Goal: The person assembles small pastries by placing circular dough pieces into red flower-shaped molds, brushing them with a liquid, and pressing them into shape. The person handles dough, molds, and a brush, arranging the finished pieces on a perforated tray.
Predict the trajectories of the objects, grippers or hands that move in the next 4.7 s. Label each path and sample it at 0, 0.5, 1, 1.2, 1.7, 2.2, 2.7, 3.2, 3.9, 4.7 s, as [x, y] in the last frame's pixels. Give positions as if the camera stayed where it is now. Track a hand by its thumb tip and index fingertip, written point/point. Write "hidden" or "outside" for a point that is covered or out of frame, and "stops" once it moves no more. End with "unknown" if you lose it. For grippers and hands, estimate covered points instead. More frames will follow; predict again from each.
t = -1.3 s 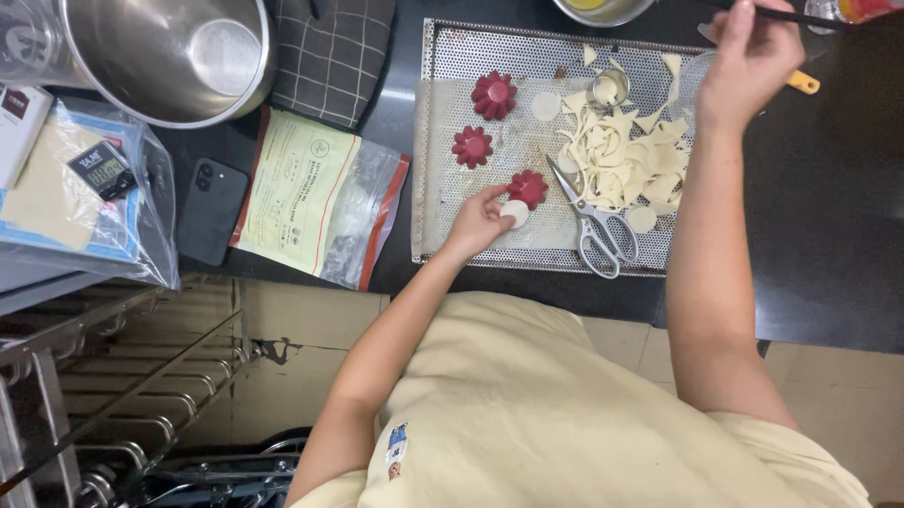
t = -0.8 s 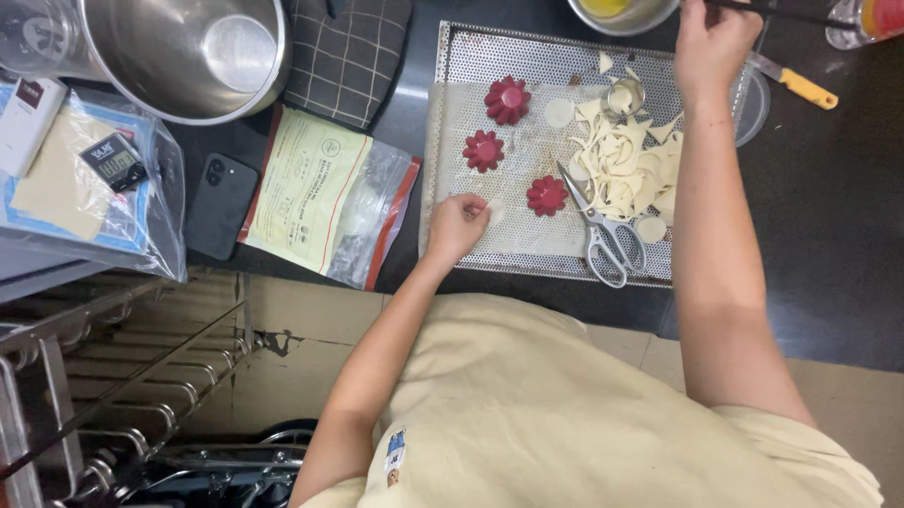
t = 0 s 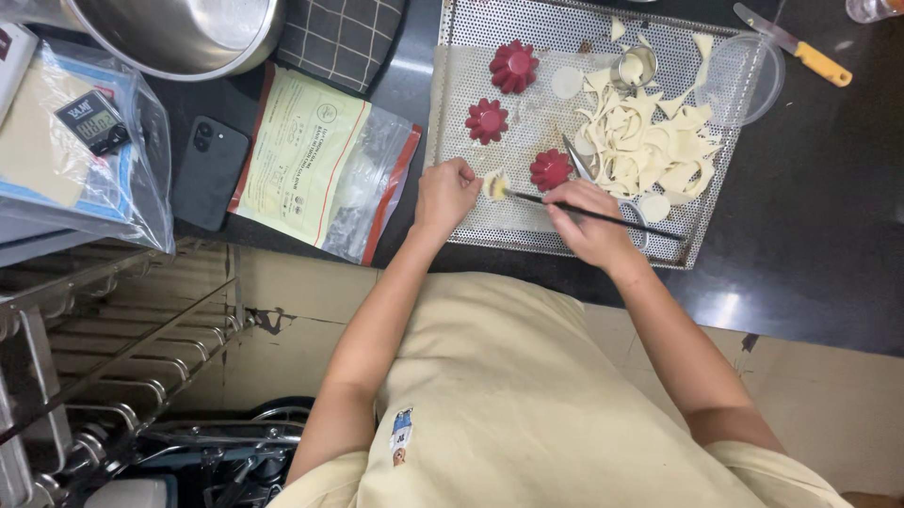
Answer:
long black-handled brush: [590, 214] [575, 227] [653, 214] [695, 185] [602, 212] [675, 235] [659, 160] stops
round dough piece: [496, 185] [496, 186] [495, 189] [500, 194] [501, 189] [500, 187] [520, 195] [562, 172] [546, 184] [547, 202]
red flower-shaped mold: [551, 171] [551, 171] [551, 171] [551, 171] [551, 171] [551, 171] [551, 171] [566, 178] [534, 176] [539, 185]
left hand: [480, 181]/[469, 179] [481, 184]/[469, 184] [483, 188]/[480, 178] [495, 191]/[493, 186] [485, 187]/[479, 183] [492, 189]/[485, 173] [528, 190]/[527, 182] [562, 166]/[562, 156] [546, 190]/[530, 175] [540, 193]/[550, 184]
right hand: [553, 211]/[553, 203] [543, 217]/[542, 210] [600, 197]/[598, 192] [642, 174]/[647, 162] [560, 203]/[557, 198] [631, 199]/[629, 195] [660, 174]/[657, 149] [552, 201]/[575, 160] [529, 197]/[552, 159] [556, 200]/[558, 164]

